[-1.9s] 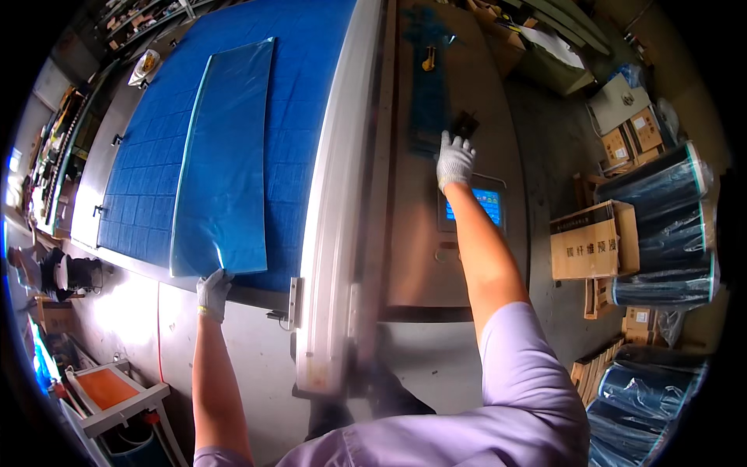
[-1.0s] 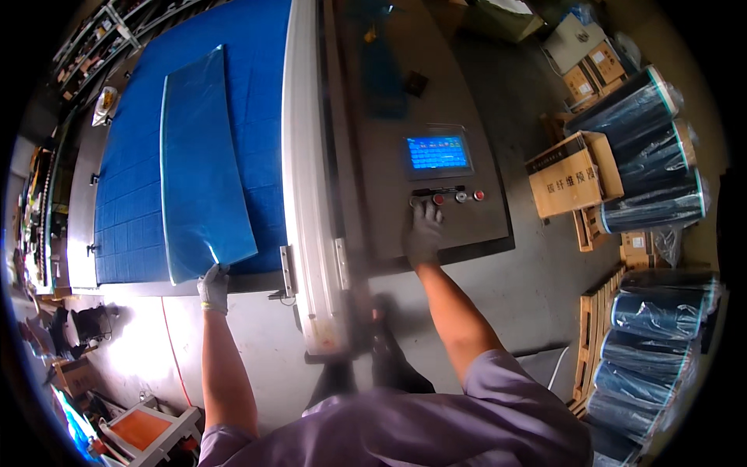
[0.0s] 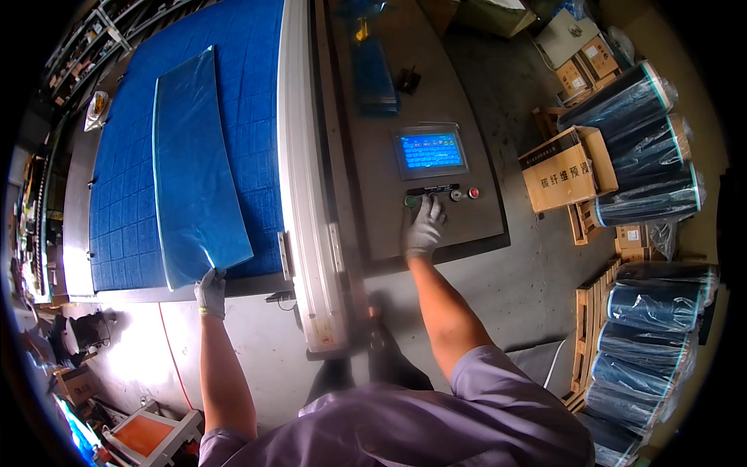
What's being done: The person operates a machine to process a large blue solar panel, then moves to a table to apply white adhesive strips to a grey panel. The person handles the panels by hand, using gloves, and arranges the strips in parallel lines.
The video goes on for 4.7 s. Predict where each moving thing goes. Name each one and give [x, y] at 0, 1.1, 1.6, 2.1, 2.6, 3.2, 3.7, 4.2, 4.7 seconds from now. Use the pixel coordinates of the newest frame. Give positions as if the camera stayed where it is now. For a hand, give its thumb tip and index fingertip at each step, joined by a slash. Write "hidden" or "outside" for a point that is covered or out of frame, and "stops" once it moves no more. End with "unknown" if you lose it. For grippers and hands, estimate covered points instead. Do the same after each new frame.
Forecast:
long blue film-covered sheet: [196, 167] [186, 169] [199, 173] [220, 157] [220, 153] [230, 150] [242, 151] [232, 164] hidden
left hand: [211, 270]/[209, 269] [195, 280]/[198, 278] [202, 293]/[193, 283] [201, 274]/[194, 267] [200, 274]/[194, 266] [217, 256]/[210, 246] [221, 255]/[224, 254] [224, 267]/[225, 268] [215, 266]/[218, 269]
right hand: [408, 208]/[427, 196] [411, 207]/[424, 194] [415, 207]/[427, 196] [414, 209]/[427, 196] [412, 207]/[426, 197] [410, 209]/[424, 197] [414, 214]/[425, 199] [413, 209]/[423, 193] [363, 247]/[363, 224]

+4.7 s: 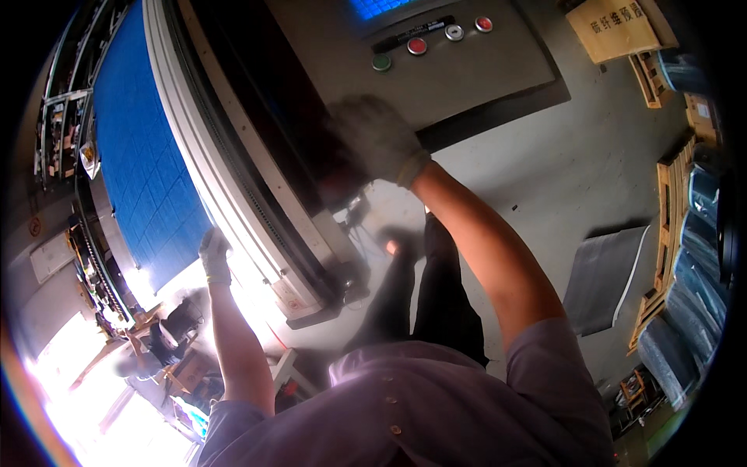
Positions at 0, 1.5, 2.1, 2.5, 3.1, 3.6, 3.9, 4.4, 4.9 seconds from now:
long blue film-covered sheet: hidden [185, 127] [176, 114] [177, 112] [177, 113] [174, 116] [177, 133] hidden hidden
left hand: [214, 230]/[220, 231] [220, 231]/[200, 223] [244, 220]/[219, 203] [243, 218]/[219, 203] [243, 218]/[219, 203] [238, 217]/[216, 202] [233, 218]/[214, 202] unknown
right hand: [343, 149]/[328, 120] [328, 167]/[312, 142] [332, 169]/[319, 154] [336, 168]/[319, 148] [339, 170]/[324, 151] [332, 172]/[318, 154] [325, 171]/[313, 156] [328, 165]/[307, 147] [328, 163]/[306, 150]

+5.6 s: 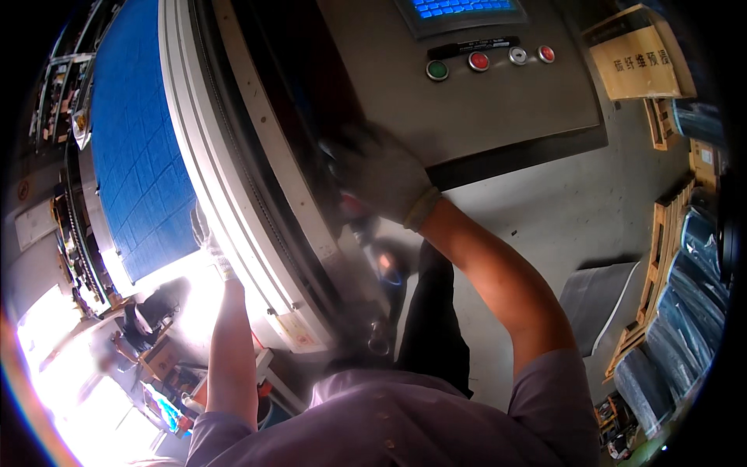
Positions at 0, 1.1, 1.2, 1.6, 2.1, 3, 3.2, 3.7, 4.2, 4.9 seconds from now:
long blue film-covered sheet: hidden [178, 93] [177, 93] [178, 92] [176, 100] hidden hidden [180, 129] [175, 93] [181, 87]
right hand: [345, 186]/[332, 160] [352, 184]/[336, 155] [351, 183]/[336, 154] [357, 183]/[346, 163] [352, 184]/[341, 164] [344, 175]/[326, 149] [347, 170]/[331, 144] [348, 187]/[329, 156] [350, 183]/[326, 146] [363, 182]/[349, 156]

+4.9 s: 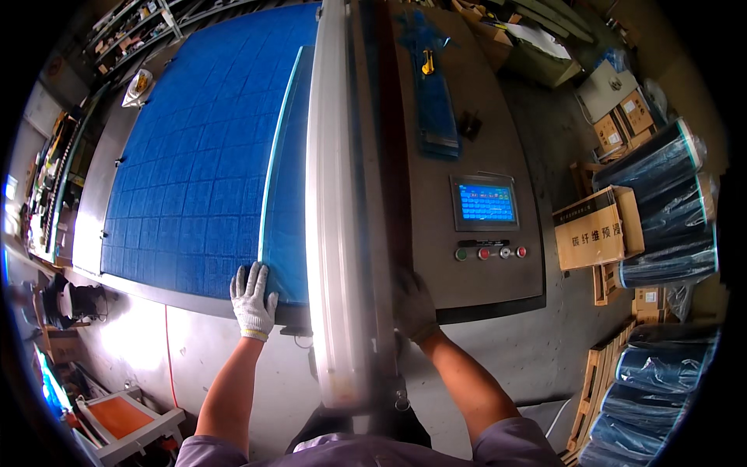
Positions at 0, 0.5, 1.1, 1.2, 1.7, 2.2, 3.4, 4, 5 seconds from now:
long blue film-covered sheet: [289, 166] [295, 176] hidden hidden hidden [295, 191] [289, 169] [287, 172] [285, 179]
right hand: [391, 306]/[387, 285] [385, 306]/[381, 290] [378, 299]/[375, 283] [383, 294]/[379, 280] [387, 296]/[382, 282] [380, 303]/[378, 285] [394, 301]/[392, 283] [454, 265]/[468, 250] [464, 256]/[476, 248]

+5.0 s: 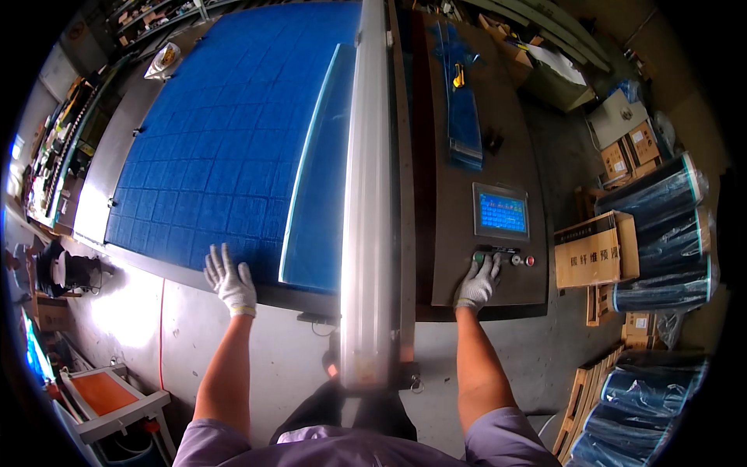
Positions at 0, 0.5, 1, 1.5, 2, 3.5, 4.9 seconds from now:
left hand: [243, 265]/[226, 245] [227, 261]/[212, 252] stops

